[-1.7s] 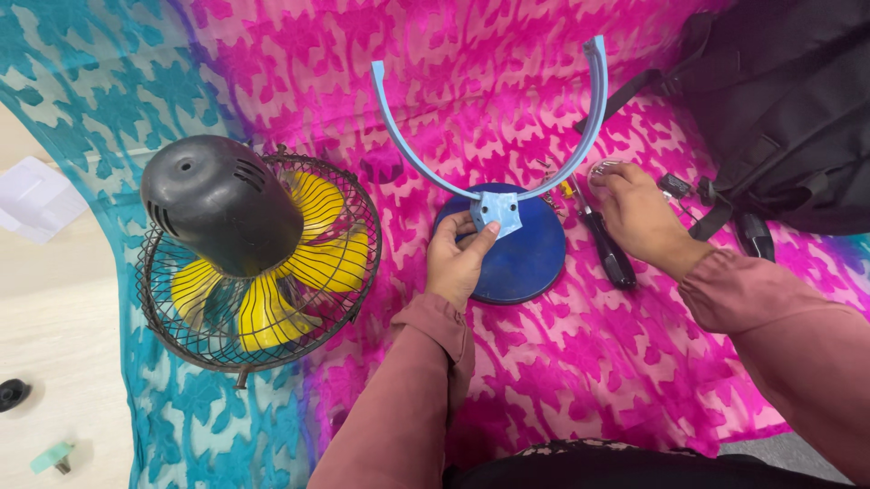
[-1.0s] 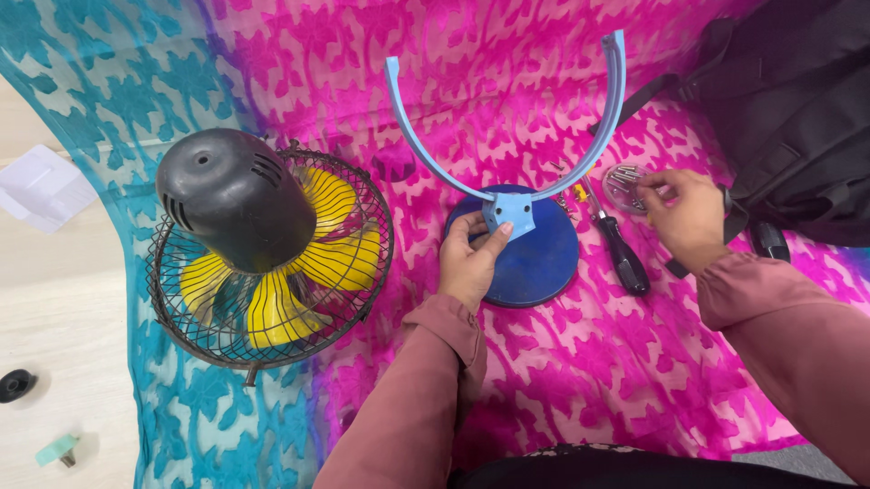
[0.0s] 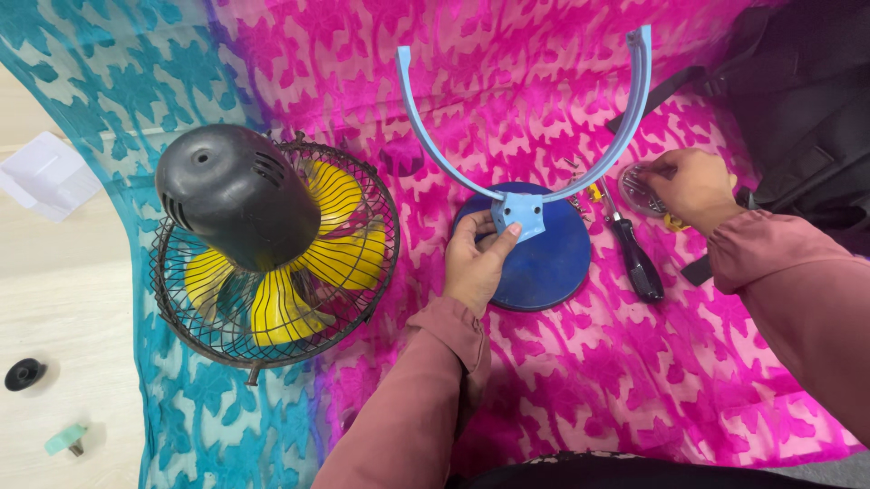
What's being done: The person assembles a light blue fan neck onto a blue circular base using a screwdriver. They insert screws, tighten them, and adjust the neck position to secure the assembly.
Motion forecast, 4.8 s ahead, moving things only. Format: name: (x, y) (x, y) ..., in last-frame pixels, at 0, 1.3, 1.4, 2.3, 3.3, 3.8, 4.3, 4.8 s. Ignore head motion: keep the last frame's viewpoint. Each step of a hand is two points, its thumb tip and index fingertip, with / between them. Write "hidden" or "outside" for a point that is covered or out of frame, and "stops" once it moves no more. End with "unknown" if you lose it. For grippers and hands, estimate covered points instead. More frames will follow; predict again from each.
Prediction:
small metal screw: hidden hidden hidden (547, 236) (530, 221) (532, 228) (535, 222) (527, 223)
left hand: (515, 227)/(500, 214) (516, 228)/(499, 211) (515, 227)/(500, 211) (520, 221)/(520, 216) (523, 224)/(517, 215) (520, 223)/(517, 216) (518, 227)/(512, 219) (509, 222)/(506, 219)
right hand: (644, 179)/(652, 170) (628, 161)/(642, 136) (622, 163)/(626, 134) (560, 242)/(555, 221) (541, 221)/(539, 207) (545, 232)/(544, 216) (544, 222)/(545, 210) (540, 220)/(544, 212)

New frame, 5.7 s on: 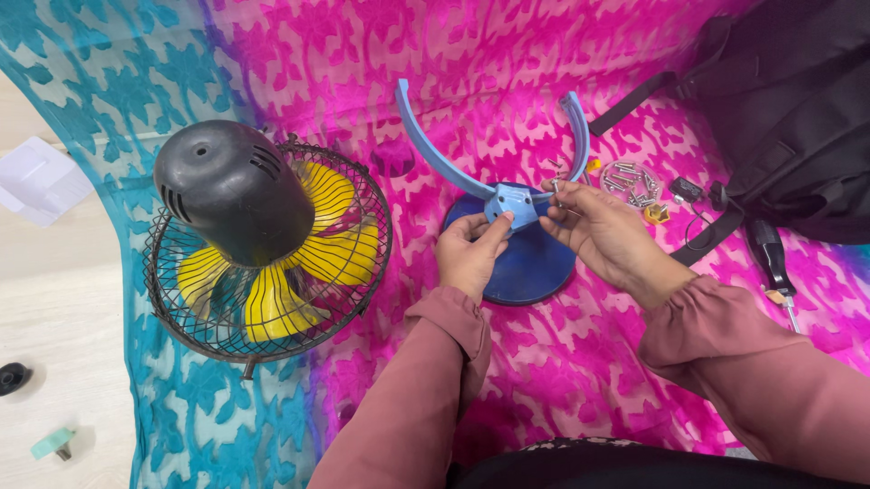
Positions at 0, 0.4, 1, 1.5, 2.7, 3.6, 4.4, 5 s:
small metal screw: (556, 192) (568, 197) (571, 216) (572, 215) (581, 212) (598, 204) stops
right hand: (567, 192)/(554, 187) (583, 193)/(567, 203) (584, 213)/(574, 217) (586, 212)/(578, 217) (589, 206)/(582, 212) (603, 196)/(600, 207) (613, 190)/(598, 202) (608, 197)/(609, 205)

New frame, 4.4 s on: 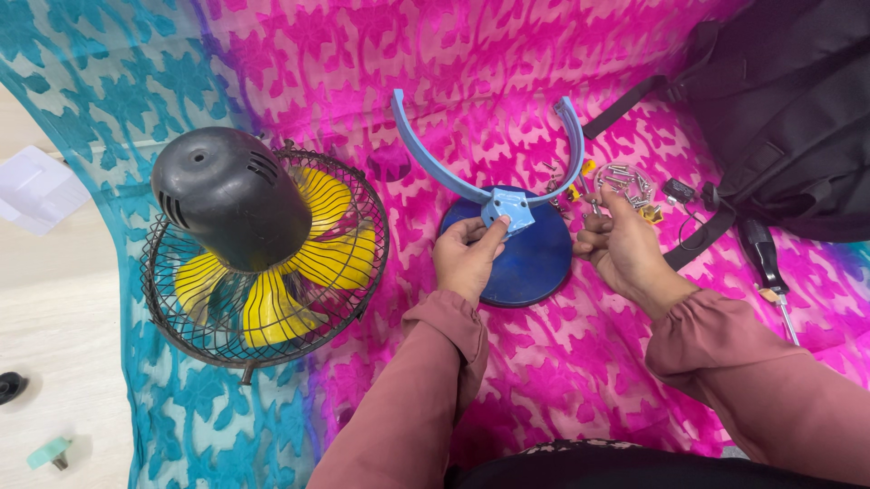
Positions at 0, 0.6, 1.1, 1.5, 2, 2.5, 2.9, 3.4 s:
small metal screw: (594, 200) (594, 203) (599, 205) hidden hidden hidden (515, 220) (513, 231)
right hand: (607, 191)/(592, 203) (603, 198)/(603, 206) (609, 202)/(601, 205) (596, 213)/(585, 219) (590, 227)/(582, 229) (577, 210)/(564, 196) (532, 231)/(527, 227) (525, 237)/(518, 226)

